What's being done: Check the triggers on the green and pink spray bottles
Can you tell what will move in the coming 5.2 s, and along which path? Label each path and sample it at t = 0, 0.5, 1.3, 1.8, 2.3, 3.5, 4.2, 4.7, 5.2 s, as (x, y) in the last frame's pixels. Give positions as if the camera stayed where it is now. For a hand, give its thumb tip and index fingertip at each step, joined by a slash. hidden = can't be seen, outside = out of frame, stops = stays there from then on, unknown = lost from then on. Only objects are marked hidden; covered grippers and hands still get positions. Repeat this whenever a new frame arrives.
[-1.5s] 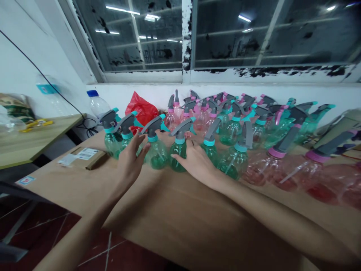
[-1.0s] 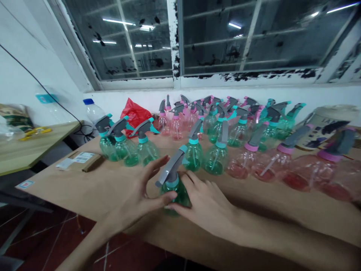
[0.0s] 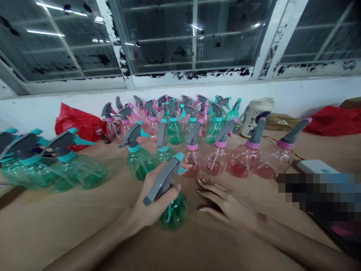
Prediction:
green spray bottle: (171, 199) (176, 192) (176, 188) stops
left hand: (179, 183)/(186, 173) (183, 178)/(185, 175) (182, 176)/(187, 172) (183, 177)/(186, 174) (182, 181)/(190, 173) (182, 180)/(188, 174) (182, 180)/(183, 178) (182, 181)/(188, 176) (184, 180)/(192, 168)
right hand: (205, 213)/(197, 193) (206, 209)/(197, 193) (207, 209)/(198, 194) (208, 209)/(199, 194) (208, 209)/(199, 194) (212, 205)/(206, 187) (212, 205)/(205, 187) (212, 205)/(205, 189) (212, 204)/(207, 190)

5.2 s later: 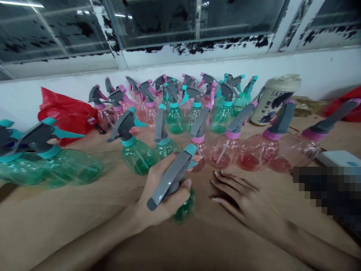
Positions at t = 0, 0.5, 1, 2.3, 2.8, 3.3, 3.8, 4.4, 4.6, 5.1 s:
green spray bottle: (179, 193) (179, 193) (179, 192) (179, 194) (179, 193) (179, 194) (178, 196) (135, 206) (115, 211) (102, 185)
left hand: (187, 182)/(198, 167) (189, 184)/(191, 178) (188, 179)/(191, 173) (186, 180)/(184, 185) (190, 179)/(197, 170) (194, 190)/(192, 170) (188, 205)/(182, 181) (130, 222)/(128, 201) (107, 227)/(106, 201) (92, 196)/(88, 182)
right hand: (218, 200)/(212, 184) (220, 197)/(216, 180) (220, 197)/(215, 183) (218, 206)/(210, 190) (218, 205)/(209, 191) (217, 205)/(209, 190) (216, 204)/(208, 190) (193, 203)/(192, 189) (171, 201)/(172, 187) (127, 175)/(136, 149)

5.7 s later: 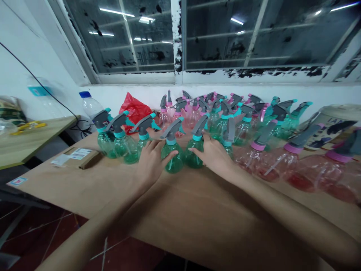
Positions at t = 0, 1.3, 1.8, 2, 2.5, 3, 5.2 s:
green spray bottle: (172, 151) (169, 142) stops
green spray bottle: (196, 147) (207, 193) (243, 204) (247, 198) (255, 188) (260, 185) hidden
left hand: (176, 152)/(168, 144) (223, 189)/(212, 159) (264, 184)/(260, 171) (266, 178)/(267, 171) (274, 172)/(281, 160) (277, 170)/(281, 172) unknown
right hand: (192, 148)/(203, 133) (209, 201)/(215, 183) (260, 227)/(253, 191) (276, 222)/(265, 193) (270, 211)/(259, 191) (269, 211)/(256, 191) (274, 208)/(267, 187)

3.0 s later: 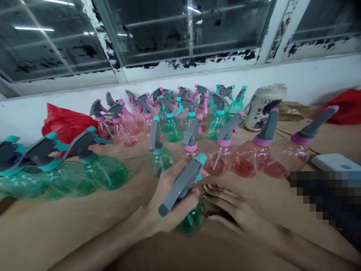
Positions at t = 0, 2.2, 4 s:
right hand: (213, 219)/(203, 197) (219, 212)/(213, 190) (219, 219)/(212, 191)

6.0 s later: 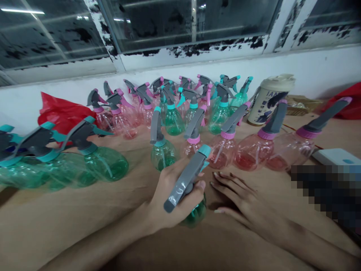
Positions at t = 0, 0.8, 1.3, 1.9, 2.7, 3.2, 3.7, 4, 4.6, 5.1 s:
green spray bottle: (191, 197) (188, 198) (190, 197) (191, 198) (191, 196) (156, 188) (129, 181) (135, 167) (137, 154) (134, 157)
left hand: (200, 182)/(198, 188) (202, 185)/(206, 186) (211, 185)/(210, 161) (210, 208)/(207, 165) (209, 189)/(204, 165) unknown
right hand: (219, 210)/(212, 185) (219, 210)/(212, 185) (219, 209)/(212, 184) (219, 208)/(213, 185) (218, 208)/(212, 184) (217, 209)/(212, 185) (214, 208)/(211, 186) (167, 213)/(170, 196) (159, 166)/(170, 151) (155, 160)/(169, 141)

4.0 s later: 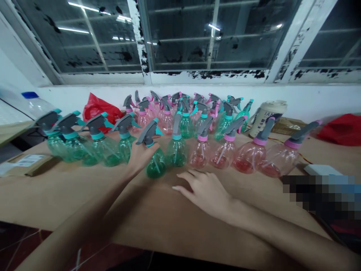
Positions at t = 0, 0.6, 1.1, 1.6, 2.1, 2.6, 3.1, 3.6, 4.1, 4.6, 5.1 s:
green spray bottle: (153, 155) (155, 145) (154, 147) (153, 144) stops
green spray bottle: (177, 147) (177, 147) (178, 148) (177, 151) (184, 184) (195, 185) (197, 175) stops
left hand: (157, 143)/(158, 137) (160, 133)/(160, 130) (159, 140)/(148, 124) (146, 165)/(140, 148) (194, 180)/(184, 152) (204, 166)/(207, 157) (207, 162)/(213, 151) (209, 161)/(212, 153) (208, 162)/(211, 156) (203, 165)/(211, 157) (205, 163)/(214, 154)
right hand: (178, 186)/(180, 178) (175, 153)/(184, 144) (171, 149)/(183, 138) (171, 154)/(183, 144) (181, 192)/(190, 172) (199, 204)/(204, 172) (214, 192)/(211, 176) (214, 196)/(210, 175) (216, 197)/(211, 176) stops

